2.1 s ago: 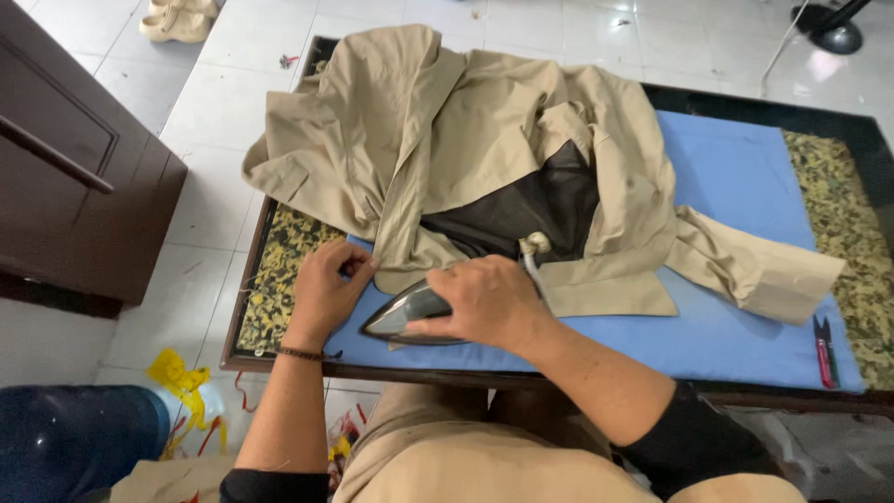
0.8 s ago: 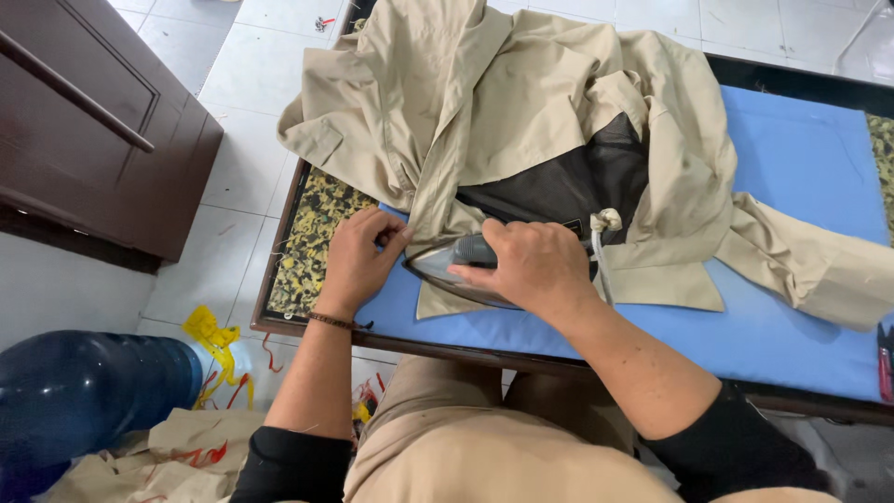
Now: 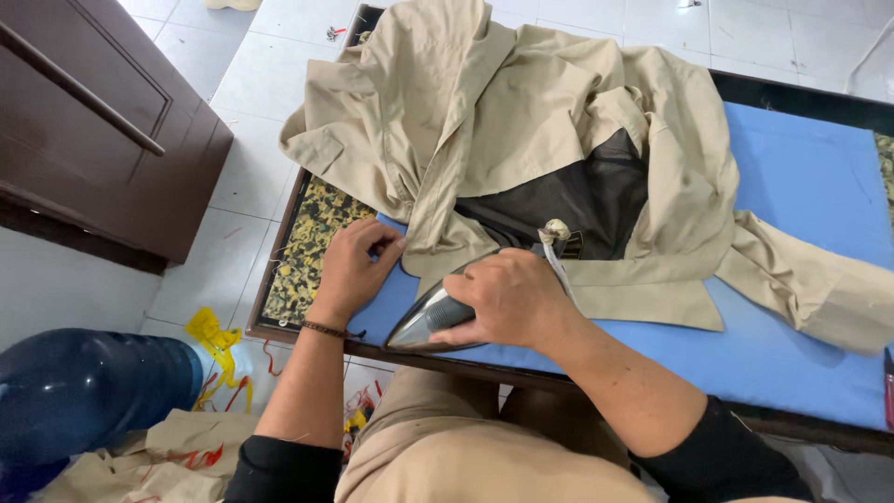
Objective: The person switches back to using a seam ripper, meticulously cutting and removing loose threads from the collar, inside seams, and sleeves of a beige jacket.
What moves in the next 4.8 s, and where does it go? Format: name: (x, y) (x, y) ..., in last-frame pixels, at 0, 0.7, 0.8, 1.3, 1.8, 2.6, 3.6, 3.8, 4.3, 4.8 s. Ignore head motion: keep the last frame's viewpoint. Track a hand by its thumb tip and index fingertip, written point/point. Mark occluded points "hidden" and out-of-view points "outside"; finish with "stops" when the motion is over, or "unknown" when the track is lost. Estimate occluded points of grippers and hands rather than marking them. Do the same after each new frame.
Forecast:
clothes iron: (468, 300) (660, 291) (696, 296) (577, 288) (553, 286) outside outside outside outside outside
beige jacket with dark lining: (524, 161) (520, 171) (518, 171) (519, 171) (504, 157) (504, 157) (504, 157) (504, 157) (516, 151) (503, 139)
left hand: (406, 239)/(399, 245) (403, 240)/(400, 248) (407, 240)/(400, 249) (407, 242)/(398, 247) (412, 246)/(404, 245) (582, 332)/(581, 284) (534, 316)/(529, 280) (537, 297)/(538, 278) (575, 244)/(565, 244) (482, 185)/(489, 197)
right hand: (435, 342)/(476, 303) (624, 290)/(695, 285) (667, 294)/(741, 292) (530, 304)/(581, 279) (517, 299)/(562, 276) outside outside outside (808, 304)/(835, 299) (742, 274)/(789, 249)

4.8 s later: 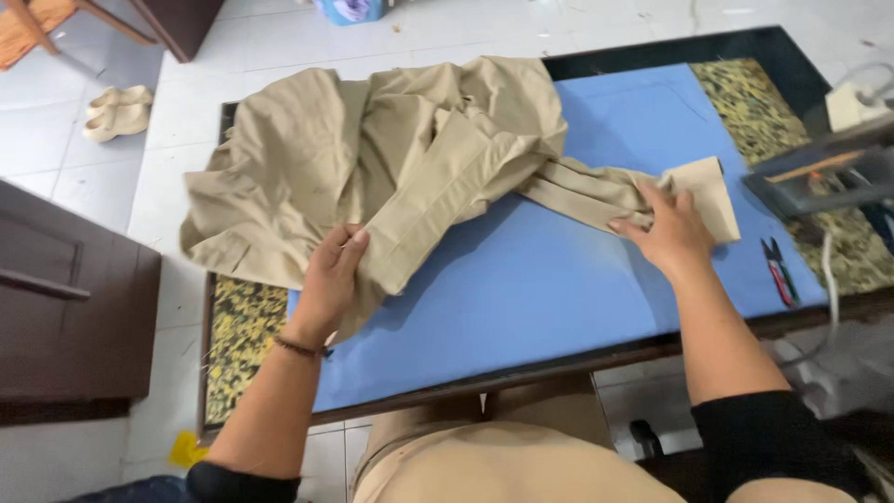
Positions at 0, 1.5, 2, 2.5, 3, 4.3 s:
beige jacket with dark lining: (391, 175) outside outside outside hidden outside
left hand: (356, 229)/(369, 236) outside outside outside unknown
right hand: (614, 222)/(644, 187) (177, 471)/(162, 464) (257, 411)/(241, 410) (257, 424)/(245, 425) (261, 415)/(249, 416) (522, 408)/(511, 404)

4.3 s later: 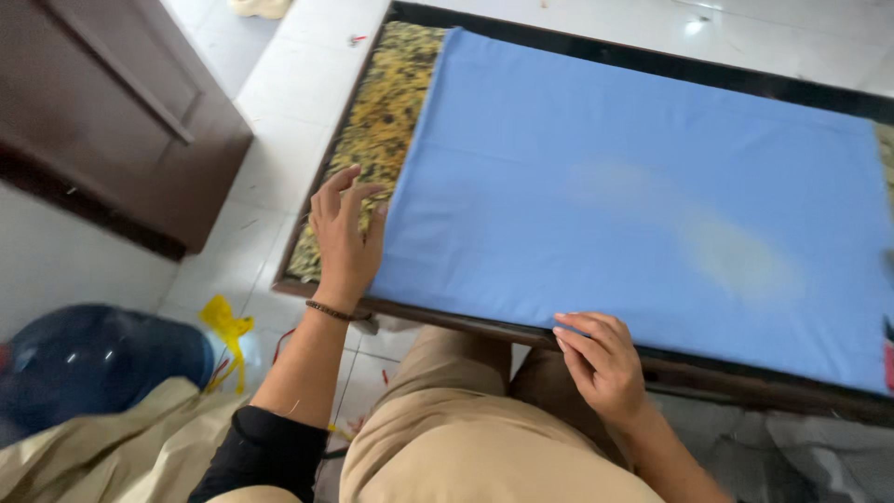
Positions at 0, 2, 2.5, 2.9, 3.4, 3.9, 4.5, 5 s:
beige jacket with dark lining: hidden outside outside outside outside (745, 452) (725, 419) (635, 219)
right hand: (567, 341)/(558, 335) outside outside outside outside (754, 443)/(805, 420) (661, 447)/(735, 420) (745, 303)/(764, 272)

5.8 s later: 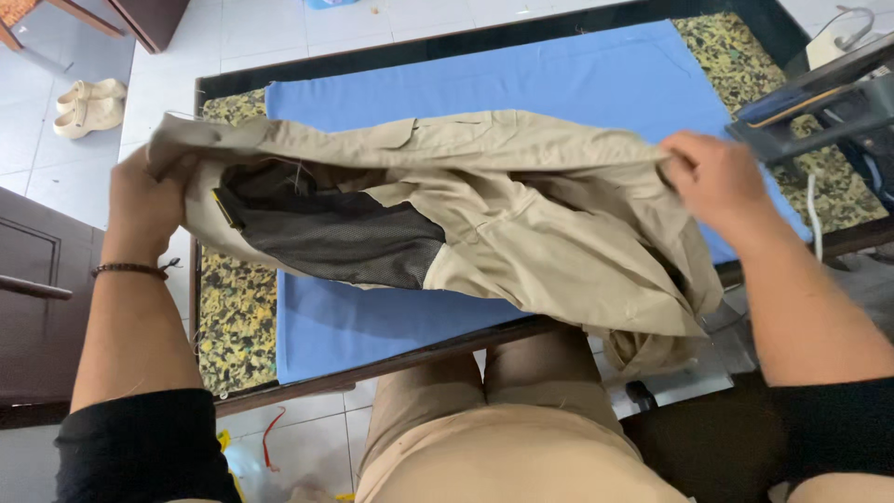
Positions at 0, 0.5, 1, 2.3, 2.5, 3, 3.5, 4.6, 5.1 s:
beige jacket with dark lining: (454, 224) (448, 267) (424, 138) (373, 95) (365, 59) (377, 65) (335, 38) (449, 165) (430, 166)
left hand: (191, 160)/(193, 164) (240, 211)/(242, 217) (36, 26)/(46, 25) (101, 133)/(102, 95) (22, 34)/outside outside outside (327, 344)/(345, 321) (337, 363)/(337, 358)
right hand: (670, 161)/(662, 156) (619, 332)/(630, 238) (606, 102)/(609, 90) (561, 62)/(554, 56) (563, 29)/(566, 30) (555, 134)/(550, 131) (535, 39)/(515, 28) (717, 240)/(707, 229) (737, 202)/(756, 194)

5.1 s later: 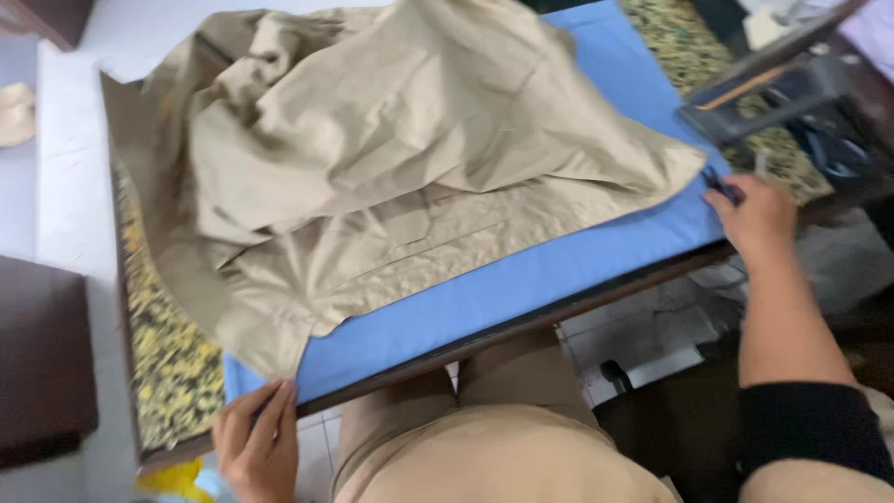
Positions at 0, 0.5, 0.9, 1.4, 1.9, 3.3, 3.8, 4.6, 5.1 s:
beige jacket with dark lining: (391, 161) (383, 178) (386, 176) (359, 180) (350, 186) (342, 201) (360, 179) (411, 149) (408, 153)
red and green thread snips: (724, 189) (695, 215) (361, 313) (285, 332) (275, 343) (343, 353) (313, 307) (372, 291) (382, 292)
left hand: (292, 389)/(290, 383) (283, 390)/(267, 385) (293, 335)/(295, 344) (288, 332)/(282, 343) (280, 348)/(278, 355) (266, 406)/(260, 396) (256, 320)/(250, 318) (392, 291)/(383, 275) (388, 290)/(381, 278)
right hand: (706, 192)/(724, 183) (705, 245)/(696, 220) (374, 312)/(362, 283) (325, 322)/(326, 311) (316, 326)/(318, 319) (360, 333)/(357, 321) (323, 305)/(321, 290) (382, 264)/(392, 265) (407, 283)/(397, 257)

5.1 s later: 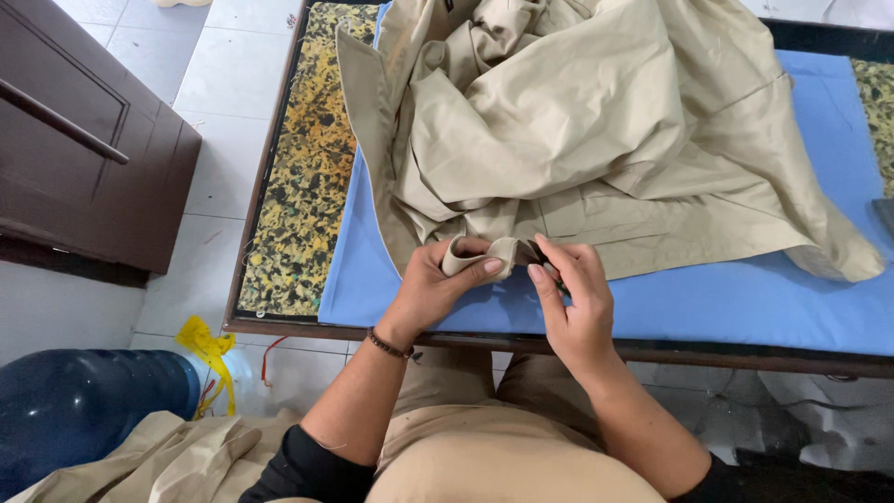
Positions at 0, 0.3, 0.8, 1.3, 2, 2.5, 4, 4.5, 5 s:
red and green thread snips: (545, 265) (536, 260) (523, 249) (520, 251) (544, 274) (551, 271) (579, 283) (586, 273) (553, 268)
left hand: (504, 267)/(499, 252) (502, 268)/(500, 252) (497, 265)/(500, 250) (507, 268)/(508, 252) (494, 255)/(494, 240) (518, 270)/(519, 251) (539, 279)/(538, 260) (536, 286)/(536, 274) (521, 270)/(524, 260)
right hand: (539, 266)/(538, 238) (529, 261)/(529, 240) (525, 255)/(528, 240) (521, 257)/(526, 242) (539, 277)/(541, 252) (543, 274)/(547, 259) (537, 270)/(552, 260) (559, 264)/(561, 280) (554, 273)/(550, 253)

